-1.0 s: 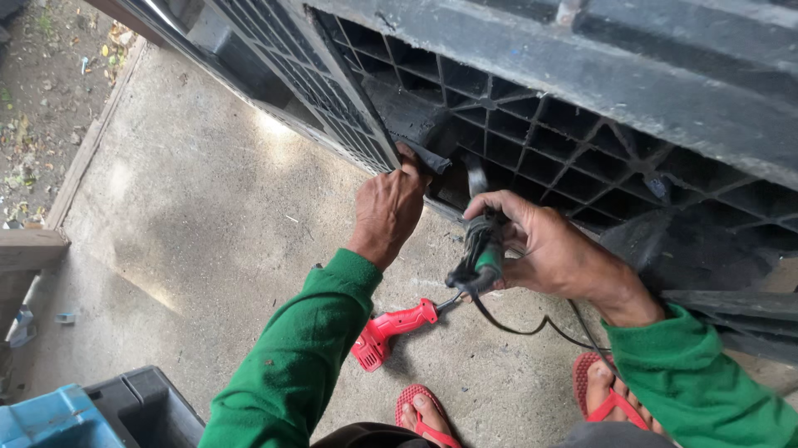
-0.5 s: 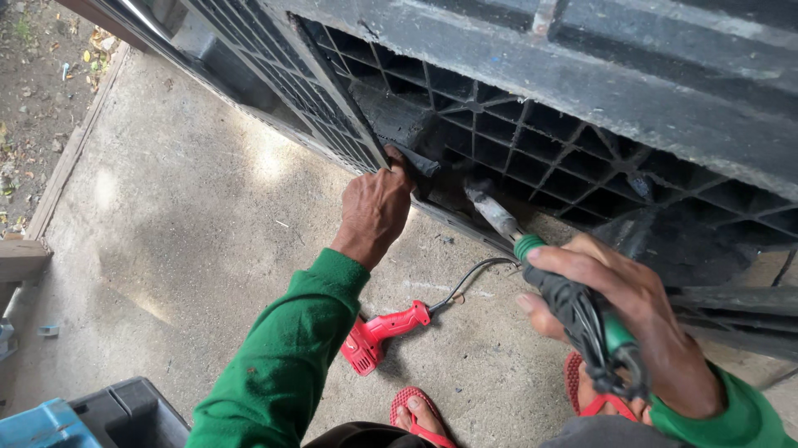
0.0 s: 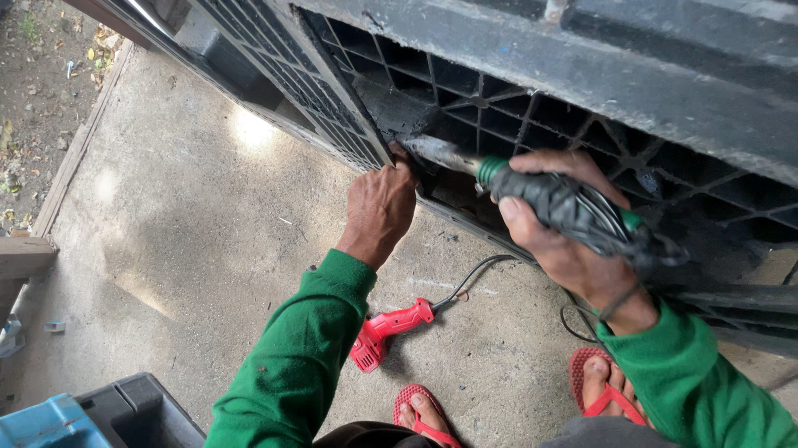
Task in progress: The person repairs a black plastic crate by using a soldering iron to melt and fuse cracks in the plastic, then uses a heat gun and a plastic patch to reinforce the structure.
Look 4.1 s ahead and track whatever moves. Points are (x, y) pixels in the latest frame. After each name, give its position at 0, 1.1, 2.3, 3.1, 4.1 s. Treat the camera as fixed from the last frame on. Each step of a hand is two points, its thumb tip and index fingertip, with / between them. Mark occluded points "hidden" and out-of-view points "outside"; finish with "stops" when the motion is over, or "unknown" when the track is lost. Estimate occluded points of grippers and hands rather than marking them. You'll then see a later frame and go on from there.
green soldering iron wrapped in black cord: (536, 194) (494, 160) (486, 158) (486, 172) (479, 162)
left hand: (404, 169)/(396, 165) (409, 180)/(389, 146) (409, 155)/(423, 166) (412, 155)/(429, 165) (410, 147)/(425, 159)
right hand: (509, 207)/(520, 170) (472, 180)/(472, 142) (462, 176)/(466, 142) (463, 193)/(462, 154) (457, 181)/(453, 147)

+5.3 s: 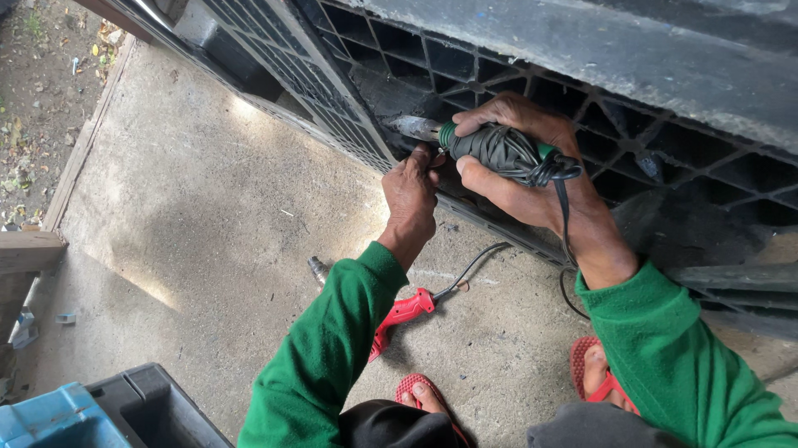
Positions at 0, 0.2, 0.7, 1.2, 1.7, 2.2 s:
green soldering iron wrapped in black cord: (489, 144) (489, 143) (501, 145) (508, 147) (513, 149) (514, 151)
small dark plastic strip: (425, 152) (426, 151) (432, 150) (438, 151) (443, 153) (446, 153)
left hand: (419, 144)/(439, 158) (420, 144)/(440, 157) (424, 144)/(444, 157) (430, 144)/(449, 159) (435, 146)/(454, 159) (438, 146)/(457, 157)
right hand: (465, 164)/(463, 131) (467, 164)/(464, 131) (478, 163)/(476, 132) (483, 167)/(485, 135) (488, 170)/(487, 138) (490, 173)/(491, 139)

